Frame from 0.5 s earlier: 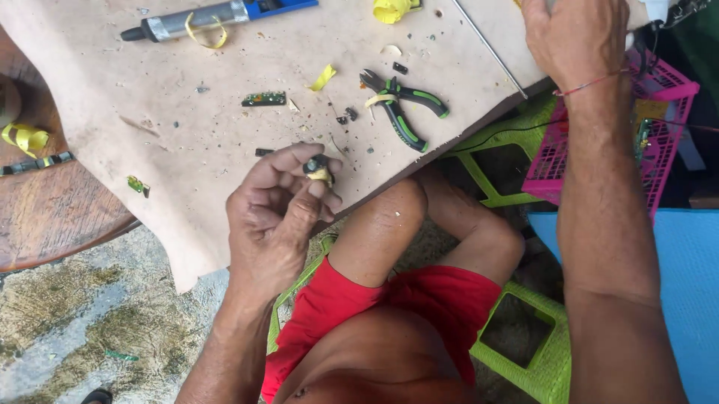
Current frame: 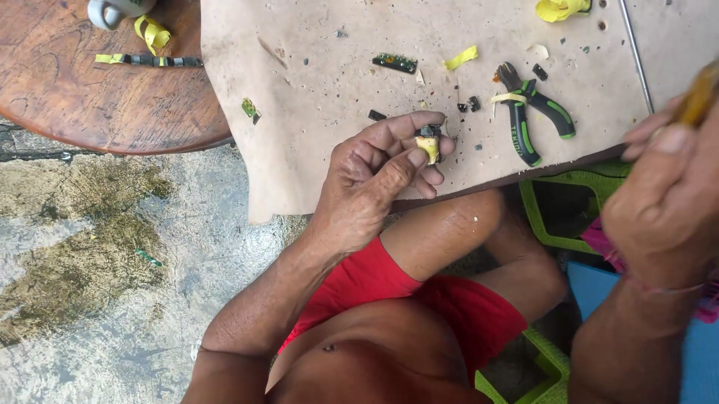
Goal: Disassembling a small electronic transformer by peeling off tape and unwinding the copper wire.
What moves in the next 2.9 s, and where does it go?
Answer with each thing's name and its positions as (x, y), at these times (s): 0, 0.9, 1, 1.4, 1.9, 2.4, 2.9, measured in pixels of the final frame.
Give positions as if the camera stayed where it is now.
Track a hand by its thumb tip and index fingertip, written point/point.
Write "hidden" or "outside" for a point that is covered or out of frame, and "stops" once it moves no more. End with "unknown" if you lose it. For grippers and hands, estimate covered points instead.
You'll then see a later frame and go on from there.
small transformer with yellow tape: (428, 145) (437, 155) (435, 155) (451, 157) (448, 163) (454, 168) (459, 175)
yellow-handled utility knife: (699, 95) (484, 193) (484, 193) (505, 190) (503, 206) (498, 207) (554, 218)
left hand: (422, 152)/(439, 119) (426, 167)/(433, 145) (426, 168)/(431, 148) (436, 169)/(440, 156) (438, 175)/(446, 148) (447, 184)/(451, 162) (439, 180)/(448, 151)
right hand: (674, 130)/(661, 121) (459, 198)/(453, 172) (458, 197)/(453, 171) (525, 165)/(519, 148) (477, 215)/(477, 185) (473, 208)/(472, 184) (536, 212)/(552, 167)

